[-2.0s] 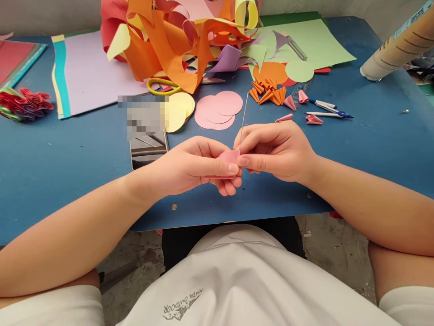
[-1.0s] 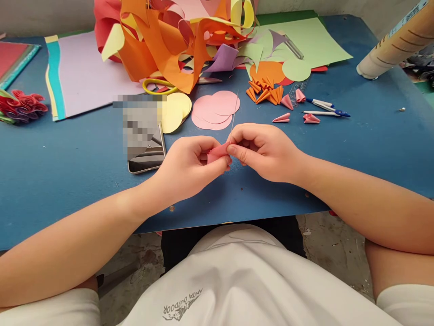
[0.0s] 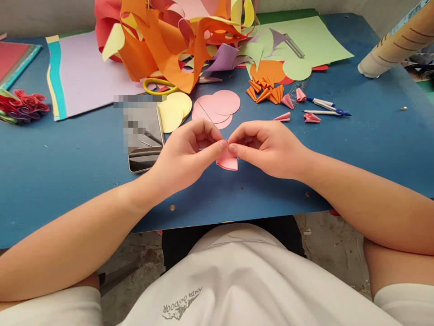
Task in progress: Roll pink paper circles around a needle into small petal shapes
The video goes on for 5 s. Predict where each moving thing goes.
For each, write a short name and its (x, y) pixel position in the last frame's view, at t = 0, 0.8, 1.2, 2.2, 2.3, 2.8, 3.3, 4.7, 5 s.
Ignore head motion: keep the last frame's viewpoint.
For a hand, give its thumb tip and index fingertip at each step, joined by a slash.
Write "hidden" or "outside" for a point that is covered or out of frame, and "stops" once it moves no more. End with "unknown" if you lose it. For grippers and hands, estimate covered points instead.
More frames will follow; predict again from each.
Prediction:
folded pink paper piece: (227, 158) (229, 156) (231, 158) (233, 159) (233, 155) (235, 158) (227, 162) (219, 153) (218, 154)
long thin metal needle: (211, 122) (208, 134) (209, 134) (211, 137) (210, 134) (210, 136) (209, 128) (240, 118) (243, 120)
left hand: (233, 145)/(224, 146) (232, 144)/(221, 141) (233, 145)/(223, 141) (235, 146)/(231, 144) (234, 146)/(229, 141) (235, 147)/(229, 142) (231, 145)/(225, 135) (235, 164)/(230, 166) (234, 161)/(226, 166)
right hand: (228, 150)/(229, 153) (232, 150)/(237, 157) (233, 148)/(236, 156) (231, 149)/(235, 158) (230, 143)/(232, 155) (228, 149)/(233, 154) (225, 157)/(230, 159) (228, 155)/(234, 156) (227, 155)/(233, 156)

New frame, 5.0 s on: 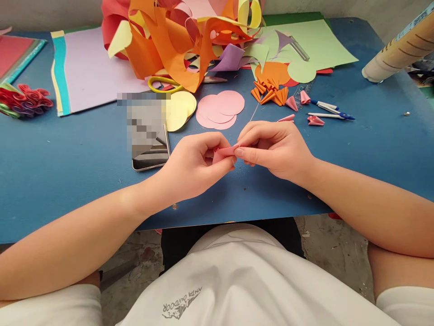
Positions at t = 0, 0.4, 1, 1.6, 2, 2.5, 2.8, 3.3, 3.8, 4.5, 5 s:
long thin metal needle: (250, 120) (255, 121) (254, 120) (255, 121) (253, 122) (256, 123) (255, 123) (252, 125) (259, 141) (273, 118) (268, 114)
left hand: (239, 161)/(232, 166) (243, 157)/(237, 163) (244, 156)/(234, 166) (237, 162)/(234, 173) (232, 160)/(225, 173) (233, 154)/(233, 158) (231, 154)/(234, 161) (235, 158)/(233, 153) (235, 166)/(235, 157) (239, 157)/(225, 137) (234, 155)/(224, 162)
right hand: (234, 155)/(239, 156) (236, 150)/(245, 157) (234, 154)/(243, 154) (236, 164)/(245, 159) (234, 160)/(244, 158) (234, 149)/(234, 151) (232, 156)/(236, 155) (231, 158)/(240, 158) (238, 180)/(247, 167) (236, 158)/(239, 153) (237, 151)/(247, 152)

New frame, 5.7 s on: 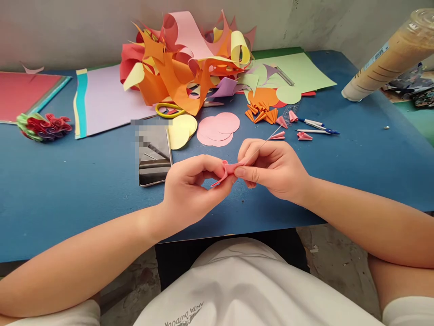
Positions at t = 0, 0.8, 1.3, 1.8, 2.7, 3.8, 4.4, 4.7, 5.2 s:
long thin metal needle: (264, 142) (253, 140) (249, 138) (245, 136) (241, 137) (244, 154) (245, 146) (251, 139) (250, 150)
left hand: (235, 179)/(225, 184) (233, 174)/(217, 184) (239, 177)/(221, 183) (240, 170)/(218, 178) (243, 172)/(227, 176) (233, 178)/(231, 177) (230, 178)/(232, 177) (230, 178)/(231, 177) (227, 175)/(231, 171)
right hand: (234, 179)/(248, 176) (234, 169)/(234, 174) (229, 175)/(239, 175) (230, 166)/(230, 168) (231, 164)/(231, 164) (229, 185)/(241, 178) (227, 189)/(241, 172) (228, 184)/(235, 172) (230, 170)/(232, 167)

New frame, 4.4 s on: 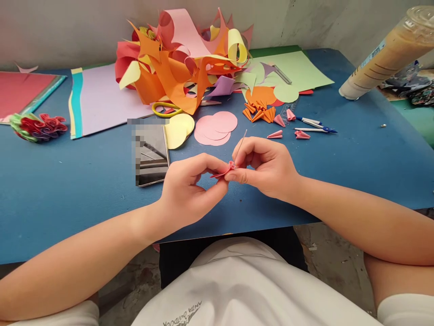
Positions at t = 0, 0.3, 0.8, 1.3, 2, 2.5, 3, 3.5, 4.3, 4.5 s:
folded pink paper piece: (226, 170) (225, 169) (220, 170) (219, 168) (227, 163) (233, 167) (227, 156) (230, 160) (222, 166) (221, 166)
long thin metal needle: (241, 145) (247, 137) (246, 149) (246, 160) hidden hidden (240, 154) (246, 142) hidden hidden
left hand: (226, 177)/(228, 176) (227, 177)/(227, 175) (223, 174)/(228, 170) (222, 175)/(223, 173) (225, 167)/(239, 167) (238, 167)/(236, 167) (233, 163)/(234, 159) (240, 170)/(227, 169) (236, 182)/(229, 172) (236, 182)/(229, 172)
right hand: (223, 188)/(237, 171) (224, 183)/(231, 171) (226, 169)/(228, 165) (245, 137)/(247, 139) (226, 159)/(228, 160) (228, 156)/(231, 157) (240, 146)/(236, 156) (235, 147)/(236, 155) (227, 172)/(230, 161) (226, 173)/(230, 163)

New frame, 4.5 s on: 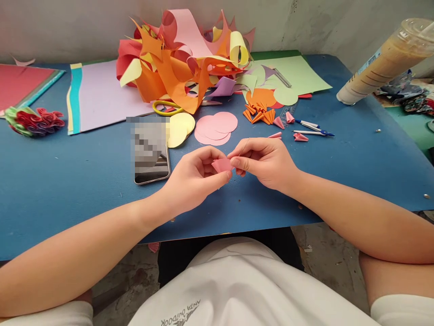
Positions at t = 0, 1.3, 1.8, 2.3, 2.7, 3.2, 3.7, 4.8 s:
left hand: (236, 181)/(230, 171) (237, 172)/(221, 165) (238, 175)/(229, 174) (237, 174)/(229, 177) (237, 175)/(230, 175) (236, 171)/(226, 178) stops

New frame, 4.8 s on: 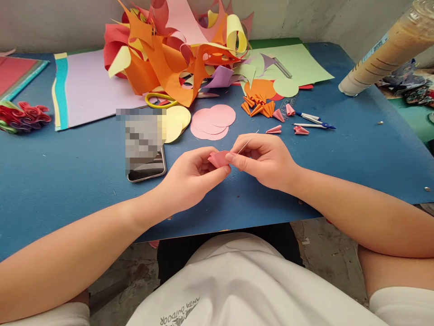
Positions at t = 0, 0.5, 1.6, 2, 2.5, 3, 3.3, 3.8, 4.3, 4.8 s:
long thin metal needle: (247, 143) (247, 144) (246, 144) (246, 147) (246, 149) stops
left hand: (234, 170)/(221, 176) (234, 171)/(219, 176) (233, 172)/(220, 177) (233, 172)/(220, 179) (232, 172)/(217, 181) stops
right hand: (223, 161)/(229, 164) (222, 165)/(229, 166) (221, 167)/(228, 166) (222, 166)/(229, 169) (222, 169)/(230, 170) (222, 170)/(230, 170) stops

